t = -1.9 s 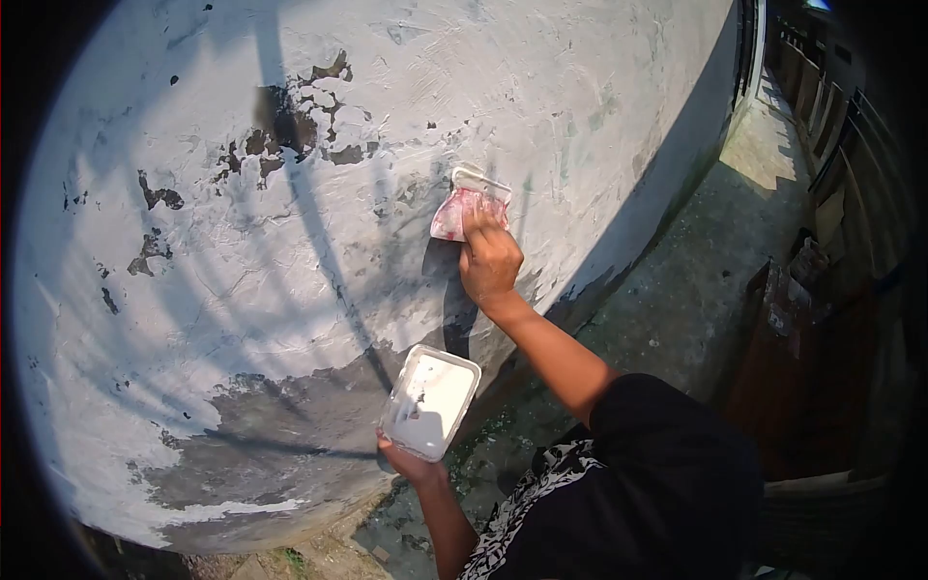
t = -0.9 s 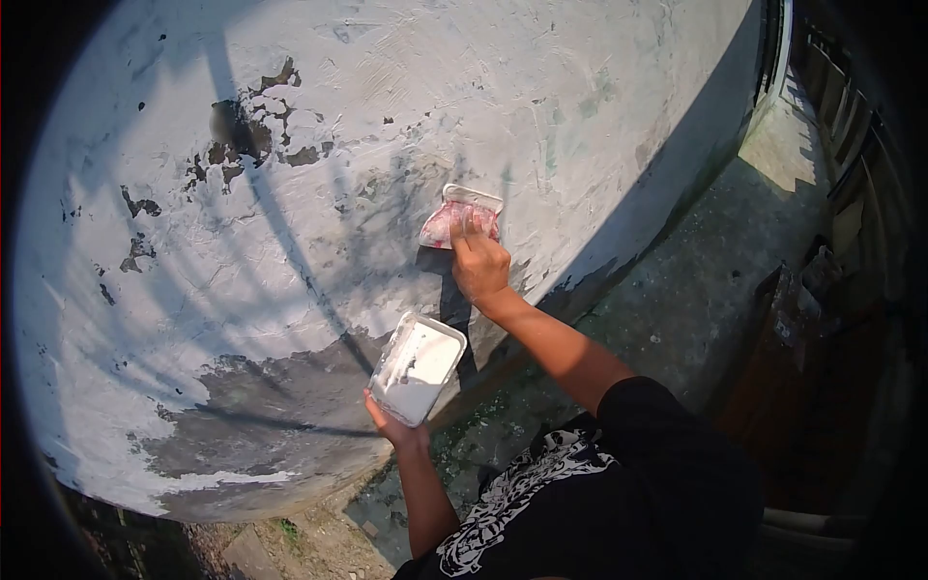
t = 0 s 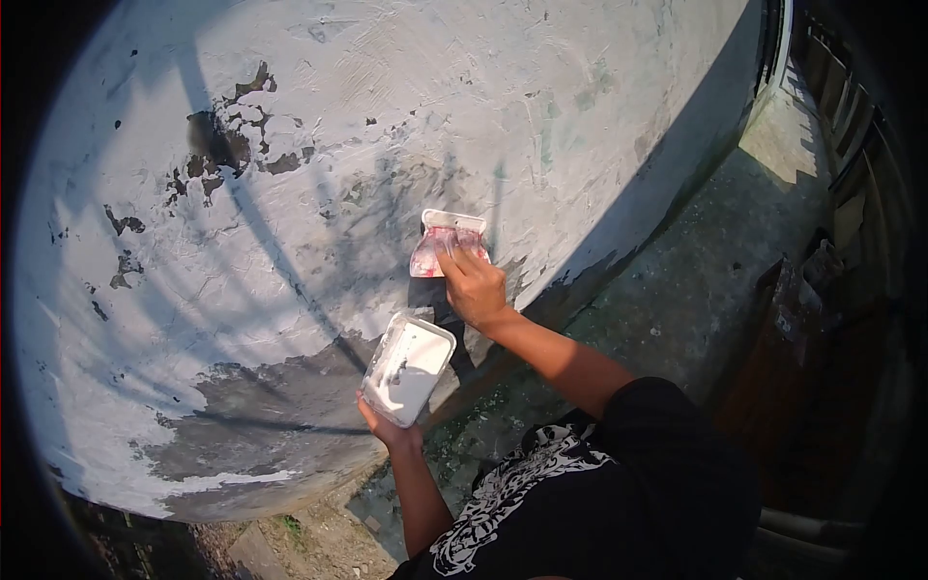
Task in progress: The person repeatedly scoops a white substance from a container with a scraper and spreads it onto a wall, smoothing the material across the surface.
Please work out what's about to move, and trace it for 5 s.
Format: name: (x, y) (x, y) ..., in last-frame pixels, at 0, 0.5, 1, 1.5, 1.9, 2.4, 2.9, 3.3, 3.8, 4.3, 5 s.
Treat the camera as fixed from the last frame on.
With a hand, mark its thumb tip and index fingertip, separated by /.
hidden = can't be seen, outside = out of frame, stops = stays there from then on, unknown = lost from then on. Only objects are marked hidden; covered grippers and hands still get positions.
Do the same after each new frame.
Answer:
red and white plastic scraper: (448, 246) (458, 250) (442, 280) (401, 288) (403, 184) (370, 307) (387, 398) (381, 338) (371, 230) (381, 253) (394, 218)
rectangular plastic container of white putty: (407, 370) (389, 383) (393, 380) (372, 395) (357, 405) (373, 389) (403, 379) (424, 367) (414, 350) (384, 381) (387, 387)
left hand: (357, 395)/(374, 371) (342, 410)/(358, 384) (344, 406)/(361, 380) (329, 422)/(342, 398) (314, 437)/(327, 411) (325, 423)/(339, 393) (350, 398)/(369, 378) (352, 377)/(372, 358) (348, 368)/(374, 348) (329, 409)/(347, 385) (331, 416)/(349, 394)
right hand: (456, 268)/(446, 247) (465, 271)/(455, 243) (455, 297)/(446, 278) (417, 307)/(405, 289) (419, 214)/(401, 180) (401, 312)/(382, 301) (415, 376)/(397, 380) (400, 344)/(394, 334) (378, 245)/(374, 240) (401, 268)/(374, 258) (405, 238)/(380, 225)

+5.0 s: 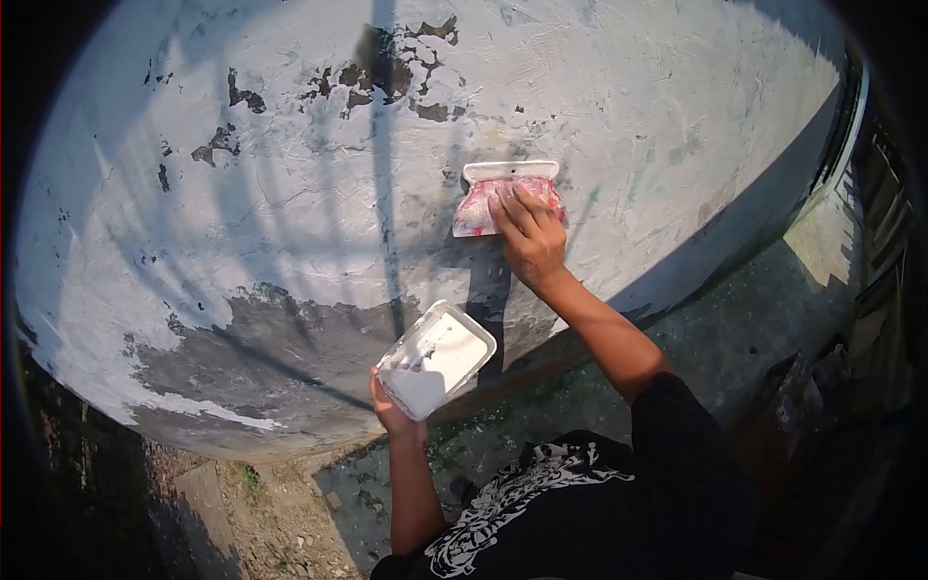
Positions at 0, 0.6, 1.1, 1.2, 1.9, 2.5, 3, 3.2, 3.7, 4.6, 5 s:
red and white plastic scraper: (509, 200) (489, 202) (545, 210) (566, 195) (518, 277) (494, 298) (451, 289) (481, 230) (446, 238) (468, 152) (429, 265)
rectangular plastic container of white putty: (435, 360) (429, 373) (405, 391) (411, 388) (435, 376) (424, 378) (391, 373) (377, 384) (355, 386) (391, 371) (410, 349)
left hand: (368, 371)/(392, 356) (365, 380)/(394, 363) (342, 385)/(372, 372) (348, 381)/(376, 371) (373, 365)/(402, 357) (362, 369)/(390, 362) (338, 382)/(354, 360) (322, 384)/(343, 364) (298, 394)/(322, 376) (322, 366)/(352, 357) (344, 344)/(373, 334)
right hand: (511, 222)/(496, 202) (491, 225)/(475, 202) (545, 246)/(540, 216) (565, 230)/(569, 197) (522, 297)/(517, 274) (506, 322)/(496, 296) (463, 310)/(448, 288) (499, 264)/(491, 236) (462, 255)/(441, 230) (482, 172)/(489, 157) (461, 276)/(466, 260)

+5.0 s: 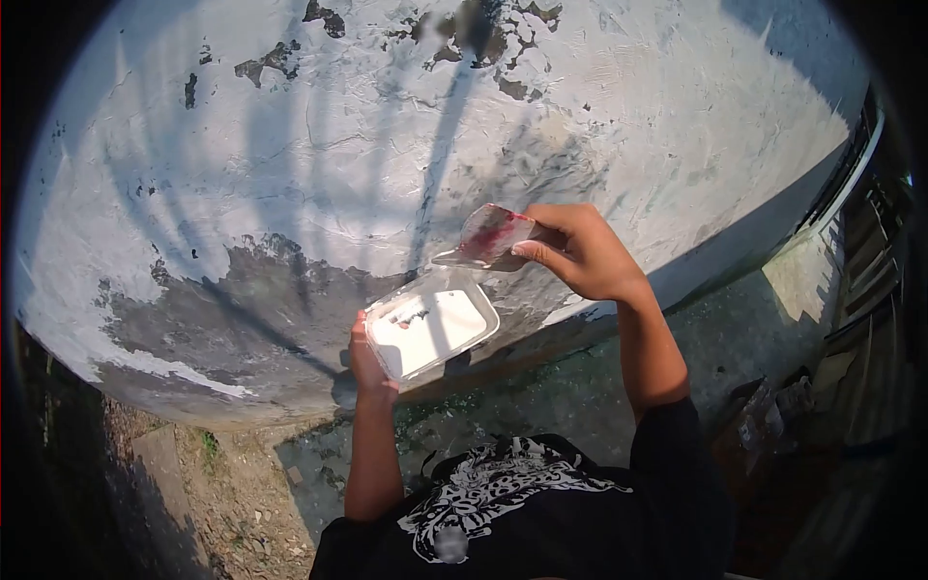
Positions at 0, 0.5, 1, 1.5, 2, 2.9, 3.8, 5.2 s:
red and white plastic scraper: (490, 239) (500, 296) (556, 239) (550, 184) (528, 173) (575, 102) (457, 276) (514, 234)
rectangular plastic container of white putty: (429, 325) (501, 316) (520, 301) (469, 315) (432, 339) (422, 334) (484, 302) (477, 308)
left hand: (357, 312)/(390, 305) (432, 294)/(447, 290) (456, 290)/(480, 286) (402, 321)/(425, 309) (365, 353)/(391, 333) (354, 359)/(376, 333) (411, 286)/(437, 279) (410, 318)/(431, 308)
right hand: (525, 255)/(527, 240) (540, 291)/(533, 283) (573, 250)/(556, 230) (550, 213)/(531, 192) (534, 206)/(512, 179) (574, 143)/(568, 106) (506, 274)/(498, 262) (521, 244)/(522, 225)

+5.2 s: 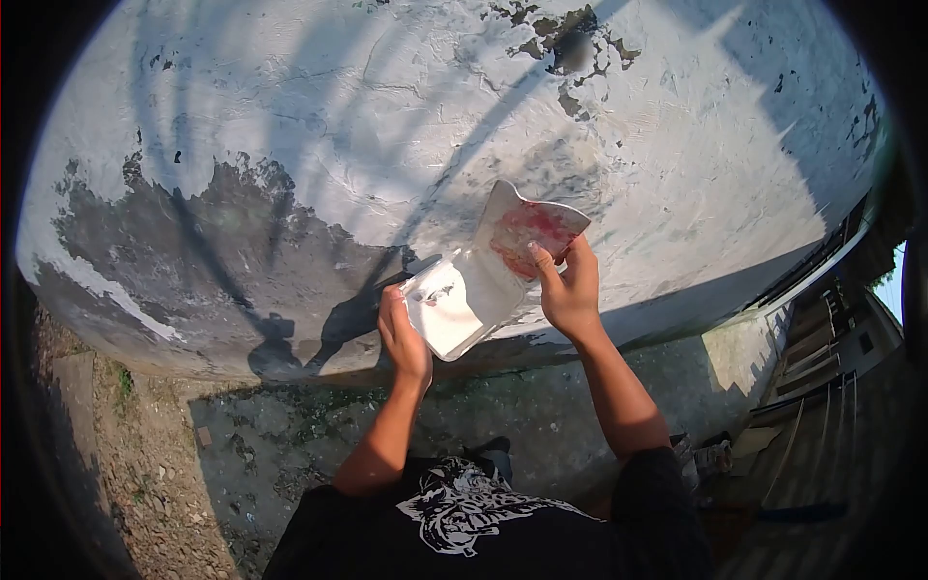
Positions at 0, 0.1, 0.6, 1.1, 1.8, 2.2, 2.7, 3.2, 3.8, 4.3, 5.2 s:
red and white plastic scraper: (528, 236) (548, 226) (513, 271) (518, 281) (464, 307) (490, 255) (429, 299) (444, 283) (573, 217) (574, 83) (542, 133)
rectangular plastic container of white putty: (463, 300) (462, 301) (458, 298) (445, 296) (459, 294) (441, 311) (433, 312) (435, 313) (489, 275) (457, 252) (422, 257)
left hand: (391, 293)/(415, 289) (389, 296)/(412, 292) (386, 296)/(407, 285) (377, 289)/(405, 284) (379, 297)/(410, 283) (370, 296)/(397, 286) (365, 274)/(399, 271) (362, 277)/(395, 273) (419, 226)/(453, 233) (376, 219)/(415, 219) (337, 232)/(377, 229)
right hand: (532, 247)/(537, 229) (550, 241)/(552, 226) (513, 278)/(521, 273) (511, 302)/(519, 275) (454, 330)/(459, 309) (487, 286)/(496, 257) (473, 301)/(455, 289) (491, 289)/(477, 273) (601, 209)/(578, 210) (572, 114)/(571, 81) (548, 166)/(547, 132)

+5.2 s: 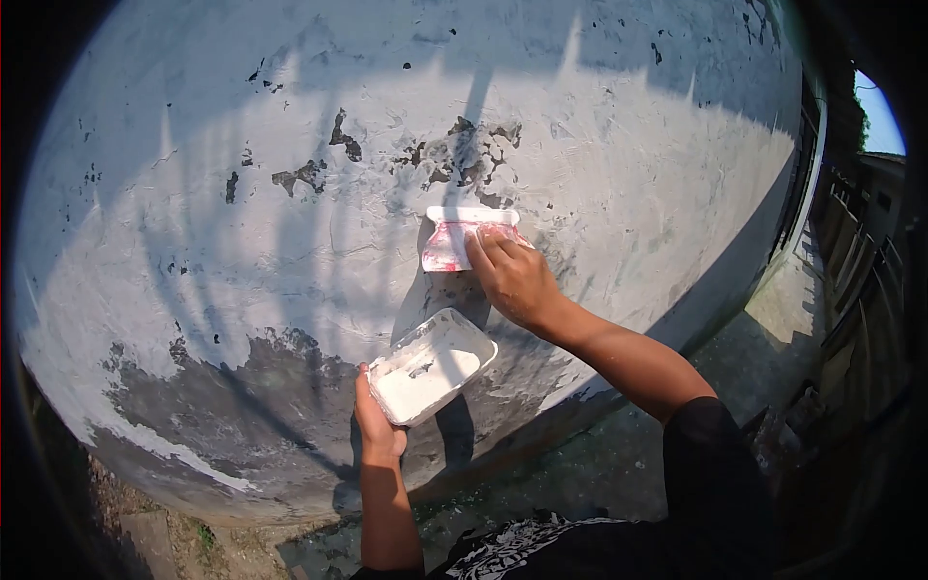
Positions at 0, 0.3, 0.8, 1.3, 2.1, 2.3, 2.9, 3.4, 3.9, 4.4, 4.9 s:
red and white plastic scraper: (471, 239) (517, 182) (408, 329) (392, 423) (489, 311) (510, 243) (482, 196) (503, 179) (486, 256) (504, 209) (526, 183)
rectangular plastic container of white putty: (431, 367) (431, 372) (411, 390) (419, 424) (485, 369) (491, 342) (445, 367) (449, 374) (439, 382) (437, 390) (428, 395)
left hand: (359, 368)/(389, 357) (361, 375)/(389, 363) (337, 394)/(358, 383) (344, 411)/(374, 400) (416, 365)/(441, 353) (419, 340)/(446, 329) (377, 374)/(405, 357) (380, 381)/(407, 365) (371, 393)/(397, 375) (371, 400)/(396, 380) (362, 405)/(385, 385)
right hand: (488, 261)/(474, 237) (526, 214)/(523, 198) (442, 321)/(433, 306) (418, 409)/(404, 401) (502, 311)/(491, 307) (518, 237)/(505, 225) (486, 226)/(476, 197) (505, 210)/(492, 184) (488, 280)/(482, 257) (522, 225)/(528, 217) (533, 218)/(528, 186)

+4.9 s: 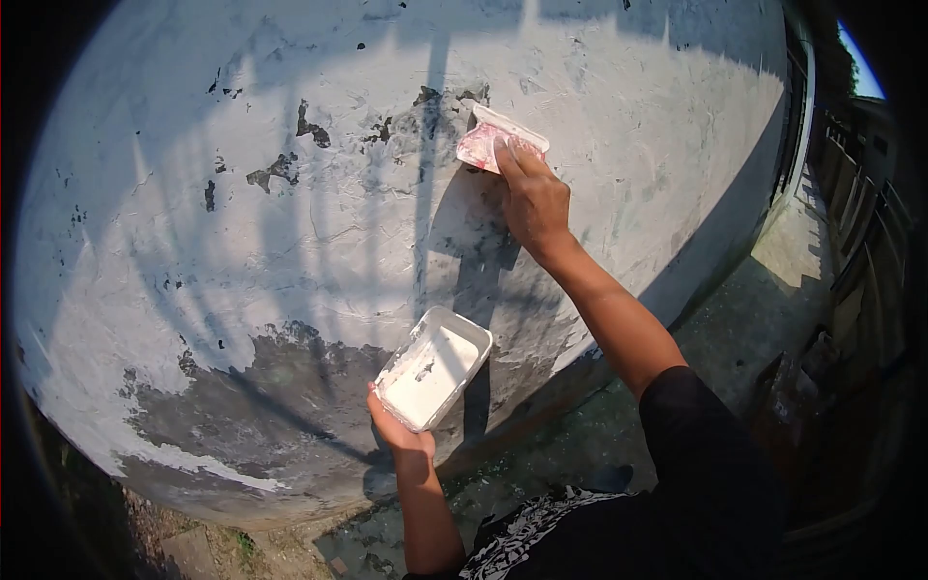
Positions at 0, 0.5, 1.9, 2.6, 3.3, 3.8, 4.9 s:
red and white plastic scraper: (500, 142) (492, 152) (427, 114) (354, 217) (420, 66) (406, 164) (457, 234)
rectangular plastic container of white putty: (432, 368) hidden (438, 355) (440, 347) (432, 352) (446, 348) (438, 357)
right hand: (513, 176)/(502, 145) (505, 183)/(491, 155) (444, 134)/(419, 112) (377, 225)/(364, 209) (465, 82)/(446, 64) (433, 176)/(429, 170) (470, 248)/(452, 228)

